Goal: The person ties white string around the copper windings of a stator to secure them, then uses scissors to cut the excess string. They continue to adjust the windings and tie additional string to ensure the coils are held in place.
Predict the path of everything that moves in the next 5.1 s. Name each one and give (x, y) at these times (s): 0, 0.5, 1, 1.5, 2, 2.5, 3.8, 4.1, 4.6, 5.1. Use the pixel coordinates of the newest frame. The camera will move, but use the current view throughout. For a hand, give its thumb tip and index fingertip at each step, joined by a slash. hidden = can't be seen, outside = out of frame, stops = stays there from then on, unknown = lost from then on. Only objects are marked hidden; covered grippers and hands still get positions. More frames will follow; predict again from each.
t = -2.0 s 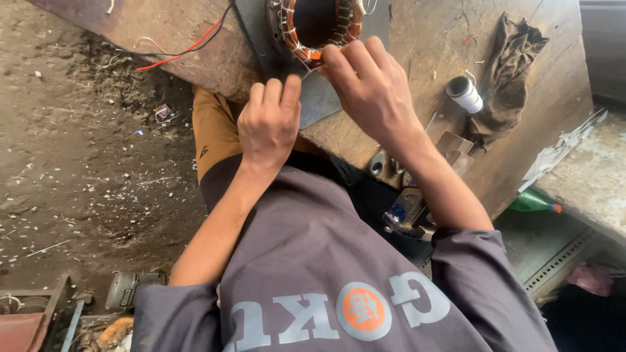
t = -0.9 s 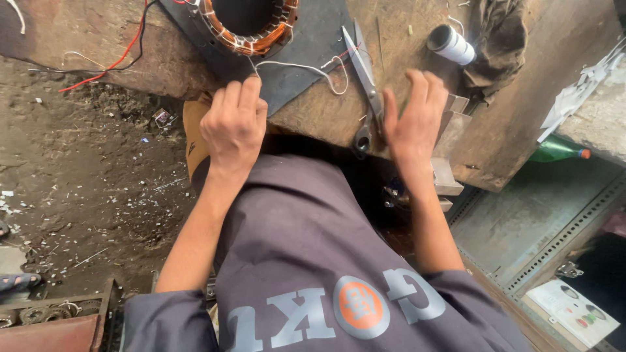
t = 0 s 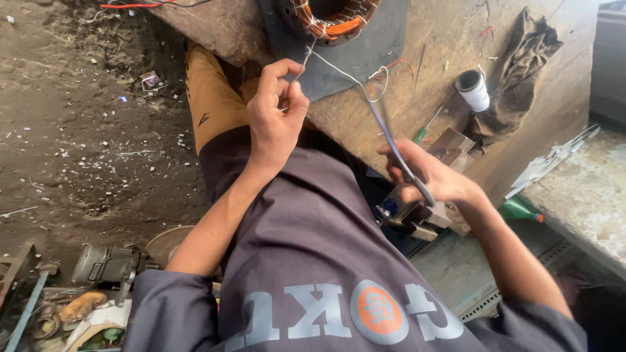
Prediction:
copper-wound stator with white lacing: (331, 12) (331, 12) (331, 12) (331, 12) (331, 12) outside outside (296, 1) (300, 10) (301, 30)
large metal scissors: (393, 149) (334, 69) (330, 100) (440, 22) (431, 66) stops
white lacing string: (340, 71) (330, 54) (321, 63) (311, 71) (333, 93) (297, 88) (314, 135) (348, 121) (325, 103) (337, 103)
left hand: (299, 84)/(297, 67) (303, 74)/(305, 51) (272, 91)/(273, 84) (271, 27)/(263, 22) (253, 75)/(251, 67) (242, 66)/(252, 35) (233, 32)/(244, 27) (249, 45)/(259, 37) (261, 74)/(272, 63) (256, 84)/(266, 79)
right hand: (402, 202)/(383, 153) (353, 138)/(344, 65) (353, 151)/(343, 92) (428, 70)/(460, 18) (257, 62)/(271, 44) (263, 88)/(270, 90) (365, 224)/(373, 221) (422, 196)/(430, 197) (326, 90)/(332, 82) (319, 99)/(329, 80)

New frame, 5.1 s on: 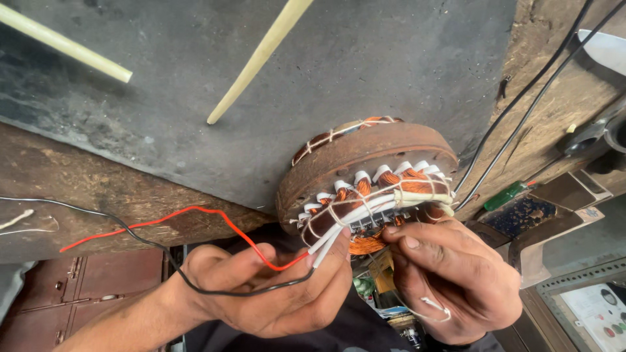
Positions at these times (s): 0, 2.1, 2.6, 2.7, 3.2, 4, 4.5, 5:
copper-wound stator with white lacing: (368, 184) hidden (351, 273) (354, 275) (363, 249) (372, 261) (377, 299) (372, 290)
white lacing string: (430, 309) hidden (324, 237) (326, 239) (343, 267) (348, 205) (341, 182) (413, 200)
right hand: (401, 243)/(414, 230) (371, 244)/(367, 236) (339, 190)/(354, 206) (340, 194)/(357, 210) (338, 298)/(319, 277) (359, 212)/(358, 197) (348, 176)/(363, 184) (485, 267)/(469, 262)

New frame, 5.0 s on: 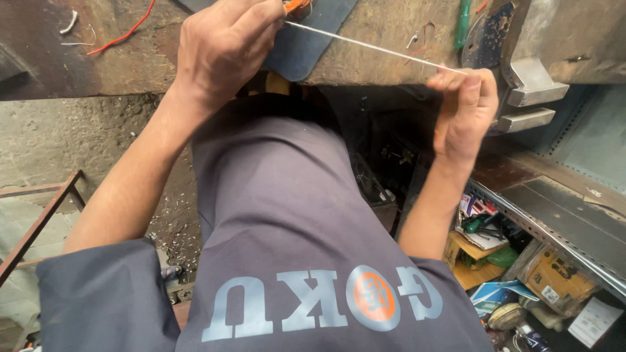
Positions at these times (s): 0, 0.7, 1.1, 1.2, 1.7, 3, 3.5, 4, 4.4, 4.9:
copper-wound stator with white lacing: (291, 6) outside outside outside outside outside outside outside outside outside
white lacing string: (372, 46) (332, 11) (371, 19) (374, 18) hidden (314, 49) (308, 37) (302, 25) (304, 16) outside
left hand: (279, 10)/(284, 1) (286, 56)/(291, 30) (288, 50)/(288, 34) (291, 47)/(286, 39) (293, 56)/(292, 44) (273, 6)/(280, 2) unknown
right hand: (466, 75)/(456, 86) (359, 23)/(352, 4) (372, 41)/(368, 32) (375, 41)/(367, 35) (349, 33)/(332, 7) (296, 2)/outside unknown

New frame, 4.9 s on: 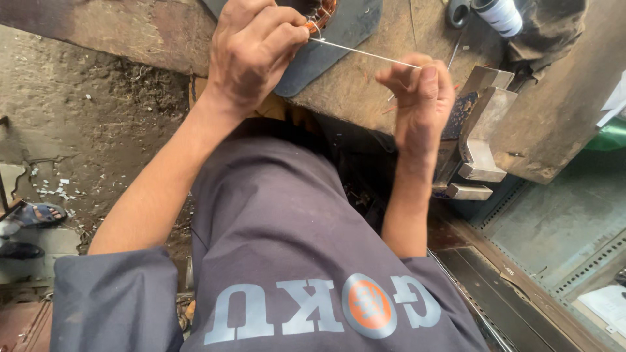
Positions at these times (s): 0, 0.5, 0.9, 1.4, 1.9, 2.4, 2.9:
copper-wound stator with white lacing: (308, 12) (300, 9) outside outside outside (289, 8) (288, 12)
white lacing string: (367, 54) (376, 56) (364, 68) (318, 31) (324, 53) (313, 40) (310, 51)
left hand: (318, 20)/(321, 16) (292, 45)/(294, 43) (291, 69)/(301, 61) (301, 62)/(298, 66) (292, 55)/(293, 57) (283, 56)/(288, 54) (285, 54)/(288, 55)
right hand: (425, 61)/(412, 78) (464, 61)/(465, 50) (354, 44)/(350, 31) (335, 39)/(328, 34) (353, 56)/(332, 31) (323, 64)/(328, 54) (313, 69)/(321, 69)

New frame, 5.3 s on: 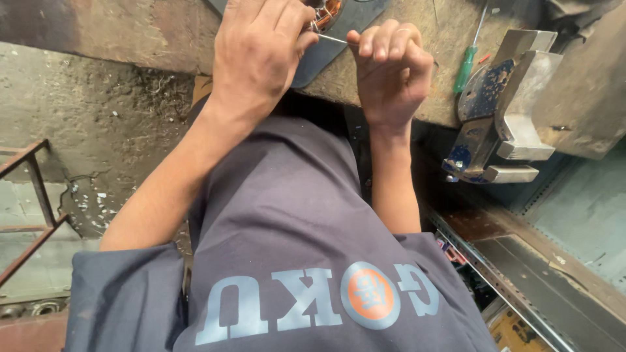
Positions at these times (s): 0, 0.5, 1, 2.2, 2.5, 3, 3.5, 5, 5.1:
copper-wound stator with white lacing: (318, 12) hidden hidden outside outside stops
white lacing string: (335, 39) (328, 58) (339, 42) (341, 22) (333, 15) (338, 35) (319, 55) (307, 64) (315, 55)
right hand: (404, 25)/(390, 50) (401, 6)/(374, 46) outside (317, 26)/(319, 8) (314, 15)/outside (326, 24)/(326, 2) (310, 69)/(304, 56) (299, 79)/(293, 72) (304, 80)/(297, 77)

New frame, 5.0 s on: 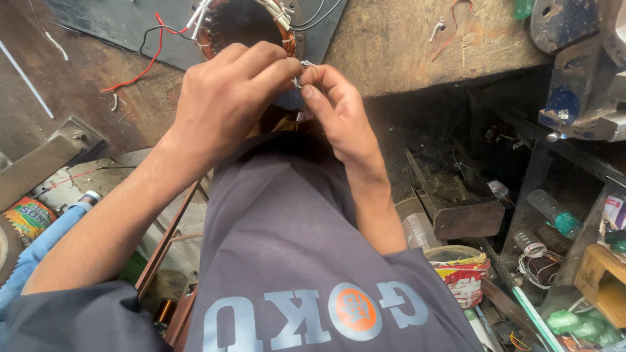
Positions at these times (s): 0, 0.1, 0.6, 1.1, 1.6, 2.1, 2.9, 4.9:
copper-wound stator with white lacing: (248, 24) (248, 24) (248, 24) (248, 24) (248, 24) (248, 24) (248, 24) outside
white lacing string: (301, 74) (304, 64) (318, 67) (373, 87) (292, 81) (299, 57) hidden hidden
left hand: (282, 91)/(289, 75) (281, 96)/(290, 78) (290, 51)/(280, 57) (323, 97)/(324, 85) (315, 98)/(282, 103) (308, 67)/(295, 72) (382, 86)/(376, 79) outside
right hand: (304, 89)/(300, 83) (308, 89)/(303, 87) (317, 75)/(318, 70) (425, 56)/(400, 80) outside outside outside outside

